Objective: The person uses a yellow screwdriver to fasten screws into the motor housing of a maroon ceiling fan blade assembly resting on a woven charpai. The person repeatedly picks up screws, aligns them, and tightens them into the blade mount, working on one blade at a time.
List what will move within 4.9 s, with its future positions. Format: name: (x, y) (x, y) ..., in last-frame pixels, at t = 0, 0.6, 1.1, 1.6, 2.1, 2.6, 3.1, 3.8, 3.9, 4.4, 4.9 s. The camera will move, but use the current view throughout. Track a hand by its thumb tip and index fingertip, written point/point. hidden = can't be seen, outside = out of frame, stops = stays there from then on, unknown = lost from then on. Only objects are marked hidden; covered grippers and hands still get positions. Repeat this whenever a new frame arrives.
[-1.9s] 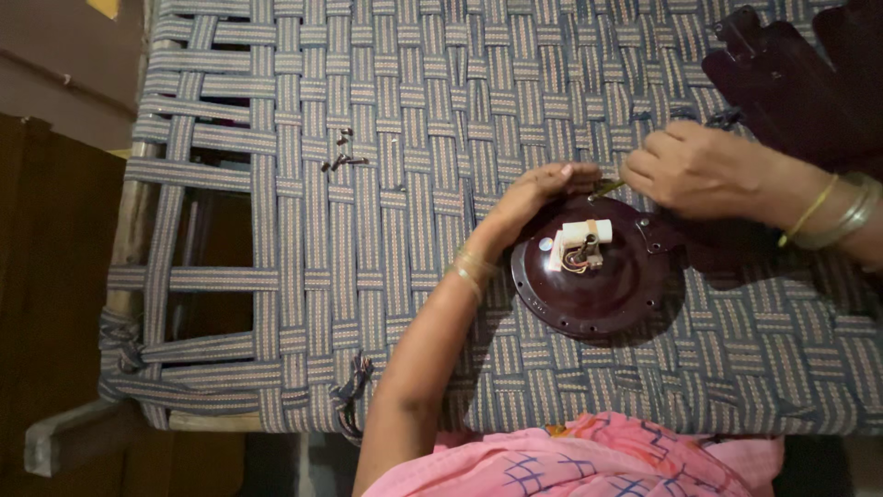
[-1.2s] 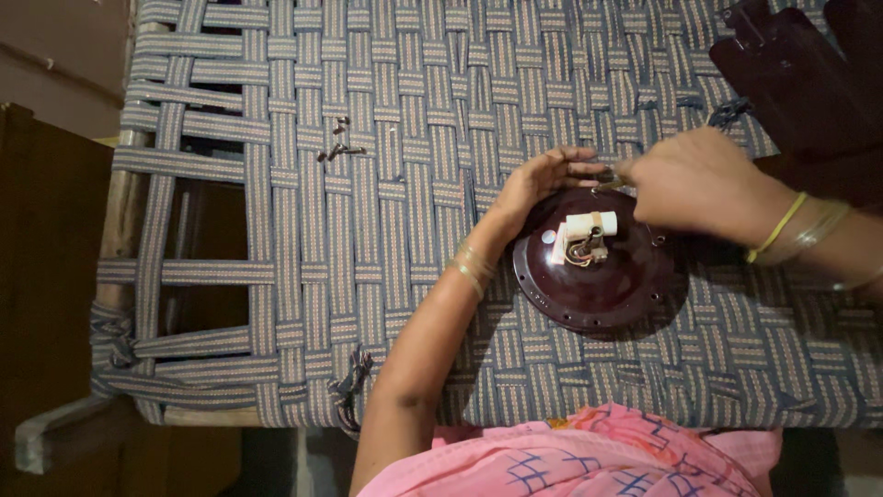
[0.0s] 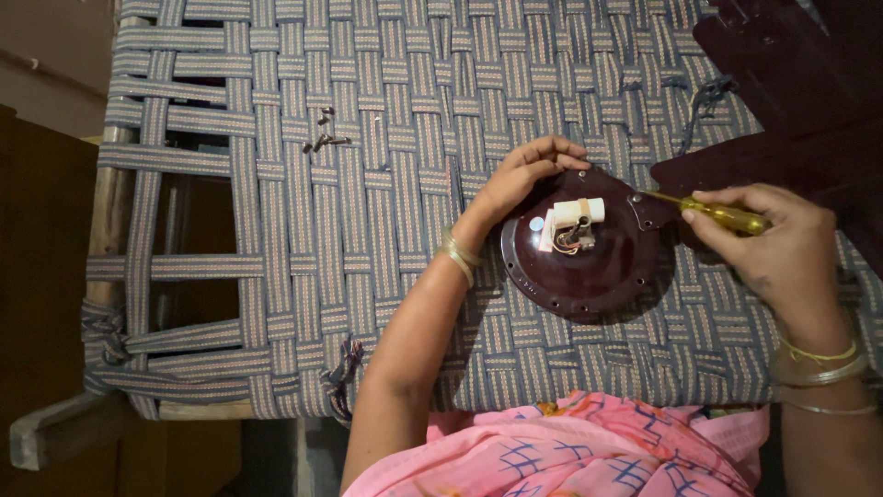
yellow screwdriver: (711, 211) (709, 206) (692, 172) (682, 160) (679, 172) (658, 168) (678, 180) (682, 179) (686, 176) (665, 173) (671, 174)
left hand: (557, 167)/(581, 151) (555, 170)/(581, 152) (554, 173)/(581, 155) (557, 173)/(583, 155) (555, 169)/(583, 152) (671, 186)/(659, 148) (677, 191)/(694, 162) (684, 186)/(697, 159) (681, 190)/(699, 164) (653, 168)/(666, 138) (668, 169)/(694, 144)
right hand: (691, 213)/(702, 201) (693, 199)/(706, 206) (667, 171)/(695, 169) (689, 154)/(682, 135) (679, 184)/(665, 165) (656, 179)/(665, 155) (667, 191)/(664, 171) (653, 191)/(666, 175) (656, 189)/(666, 169) (652, 185)/(657, 164) (653, 188)/(654, 172)

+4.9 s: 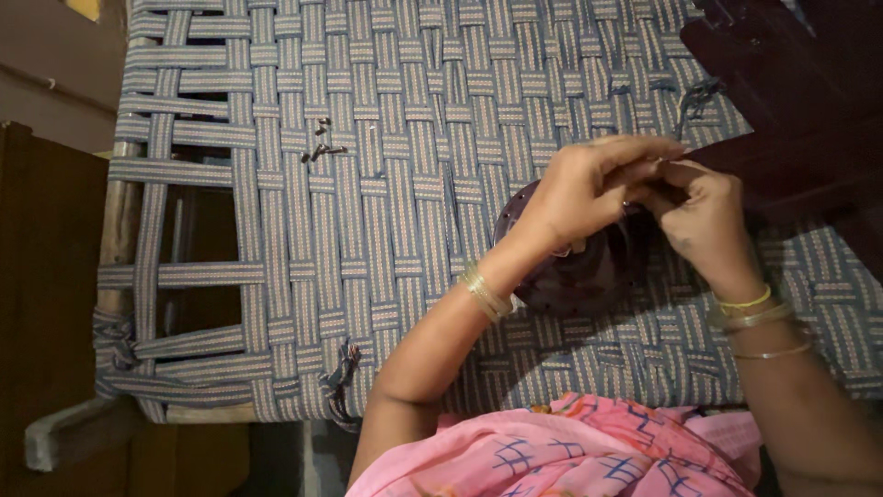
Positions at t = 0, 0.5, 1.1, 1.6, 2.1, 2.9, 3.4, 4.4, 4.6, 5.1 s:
yellow screwdriver: (654, 174) (654, 165) (658, 167) (655, 167) (658, 163) (645, 161) (647, 152) (724, 152) (759, 201) (732, 219)
left hand: (648, 169)/(672, 144) (661, 169)/(634, 117) (521, 177)/(520, 178) (511, 171)/(523, 178) (511, 169)/(522, 177) (510, 170)/(521, 179) (509, 172)/(521, 180) (509, 169)/(521, 178) (508, 168)/(520, 177) (512, 170)/(528, 174)
right hand: (639, 188)/(640, 172) (681, 133)/(641, 117) (693, 133)/(665, 154) (690, 91)/(672, 118) (713, 99)/(683, 131) (647, 137)/(648, 141) (659, 124)/(656, 114) (686, 137)/(680, 143) (618, 199)/(629, 186) (622, 197)/(628, 193)

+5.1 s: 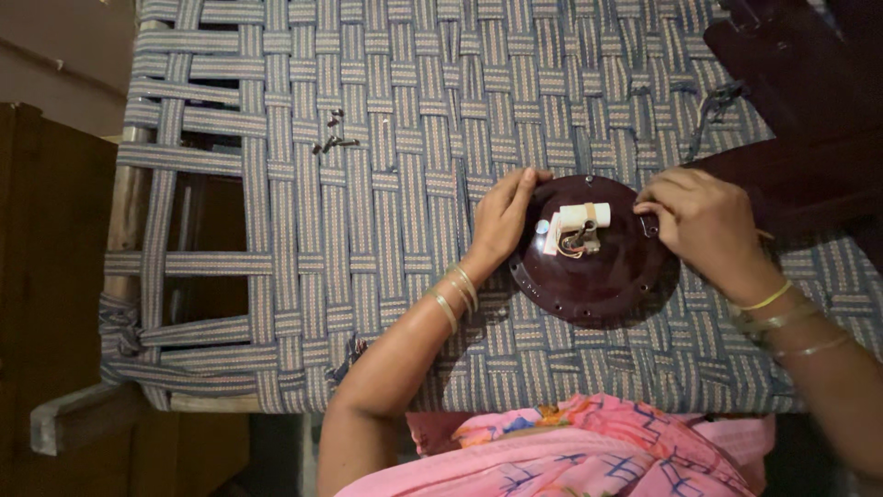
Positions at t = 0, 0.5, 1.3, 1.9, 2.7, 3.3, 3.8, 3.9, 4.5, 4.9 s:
yellow screwdriver: (759, 233) (736, 274) (612, 251) (685, 255) (651, 158) (595, 125) (590, 166) (594, 165) (589, 164) (582, 159)
maroon fan motor housing with attached blade: (589, 247) (587, 255) (514, 255) (521, 260) (523, 255) (572, 254) stops
left hand: (529, 174)/(544, 178) (544, 184)/(545, 185) (492, 171)/(472, 196) (501, 173)/(486, 196) (482, 191)/(458, 210) (513, 205)/(515, 203) (525, 191)/(524, 184) (526, 191)/(525, 184) (532, 174)/(540, 162) (568, 179)/(584, 147)
right hand: (643, 205)/(650, 202) (698, 262)/(706, 267) (576, 255)/(592, 239) (679, 183)/(691, 195) (610, 118)/(628, 125) (585, 97)/(580, 84) (603, 154)/(612, 141) (607, 154)/(616, 142) (599, 151)/(599, 130) (576, 164)/(589, 153)

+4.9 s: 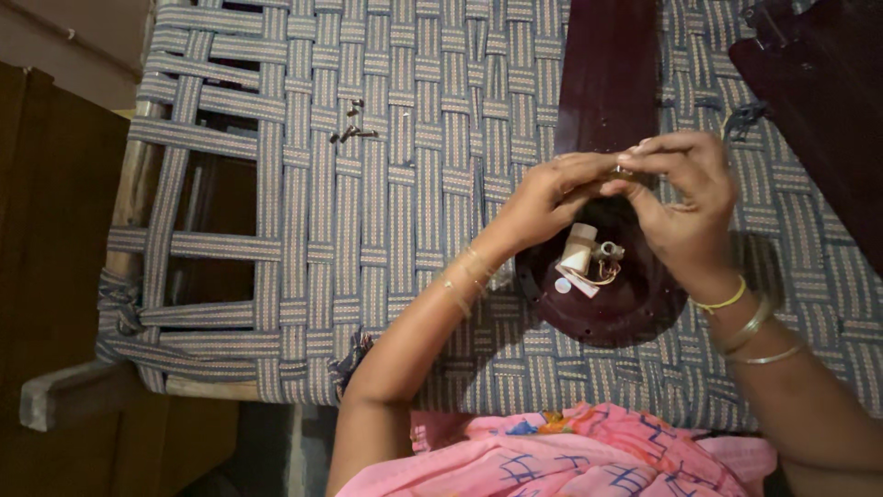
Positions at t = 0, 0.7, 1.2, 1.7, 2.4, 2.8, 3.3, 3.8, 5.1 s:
yellow screwdriver: (620, 171) (619, 174) (616, 174) (610, 174) (613, 173) (631, 177) (623, 180) (636, 191) (598, 202)
left hand: (600, 190)/(620, 158) (617, 186)/(615, 157) (608, 189)/(618, 159) (614, 191)/(596, 169) (608, 189)/(614, 166) (604, 195)/(602, 174) (575, 210)/(582, 186) (569, 208)/(578, 196) (566, 211)/(567, 186)
right hand: (615, 176)/(632, 165) (635, 165)/(626, 161) (627, 171)/(620, 150) (636, 166)/(614, 156) (645, 156)/(624, 151) (612, 182)/(615, 163) (635, 171)/(632, 154) (640, 186)/(646, 179) (651, 207)/(598, 195)

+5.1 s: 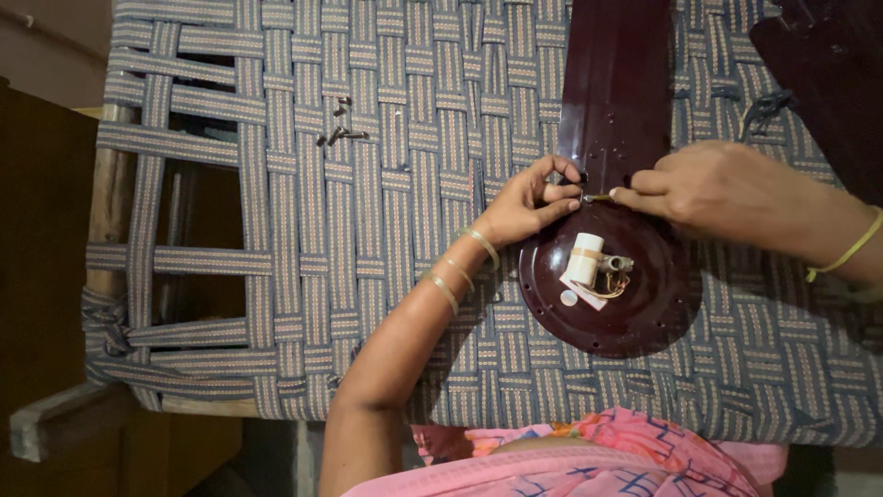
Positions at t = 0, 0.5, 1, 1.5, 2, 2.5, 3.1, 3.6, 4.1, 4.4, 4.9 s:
yellow screwdriver: (610, 197) (600, 194) (602, 192) (601, 193) (600, 195) (602, 199) (600, 193) (663, 162) (736, 127) (762, 136) (781, 139)
maroon fan motor housing with attached blade: (604, 276) (604, 276) (604, 276) (604, 276) (604, 276) (604, 276) (604, 276) (604, 276) (604, 276) (637, 263) (632, 260)
left hand: (575, 205)/(575, 179) (574, 207)/(579, 181) (576, 204)/(580, 184) (575, 205)/(582, 184) (578, 203)/(586, 179) (578, 205)/(585, 180) (577, 204)/(585, 180) (576, 197)/(588, 177) (597, 191)/(601, 178) (608, 188)/(606, 174) (601, 186)/(609, 173)
right hand: (667, 203)/(610, 191) (630, 199)/(622, 198) (629, 194)/(627, 187) (615, 194)/(608, 187) (637, 193)/(628, 181) (614, 207)/(614, 201) (636, 199)/(595, 180) (595, 194)/(615, 184) (719, 131)/(711, 124) (733, 138)/(734, 127) (754, 139)/(761, 130)

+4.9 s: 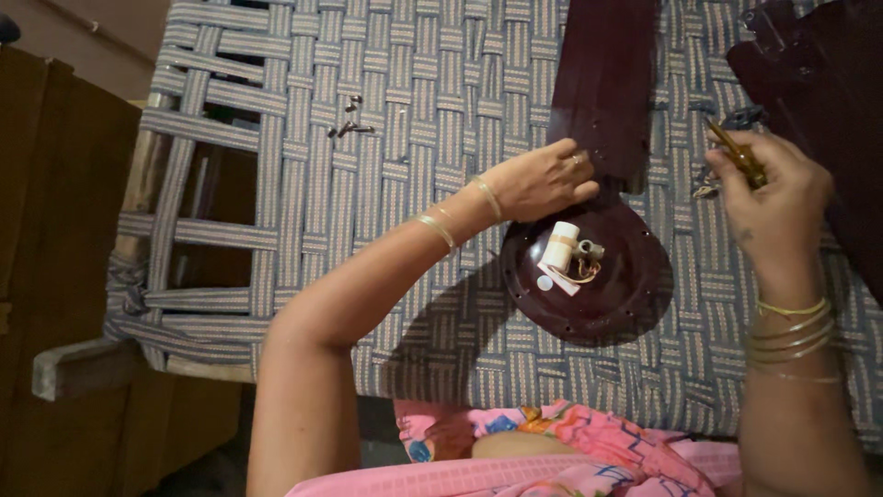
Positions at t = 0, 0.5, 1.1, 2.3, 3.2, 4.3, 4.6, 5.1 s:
yellow screwdriver: (738, 155) (747, 142) (723, 109) (635, 194) (615, 184) stops
left hand: (571, 193)/(580, 181) (577, 193)/(580, 180) (552, 121)/(548, 123) (542, 147)/(532, 144) stops
right hand: (713, 154)/(720, 145) (706, 149)/(733, 128) (721, 133)/(712, 113) (631, 195)/(632, 188) (609, 178)/(633, 159) (629, 165)/(644, 162) (627, 169)/(641, 165) (622, 167)/(639, 168)

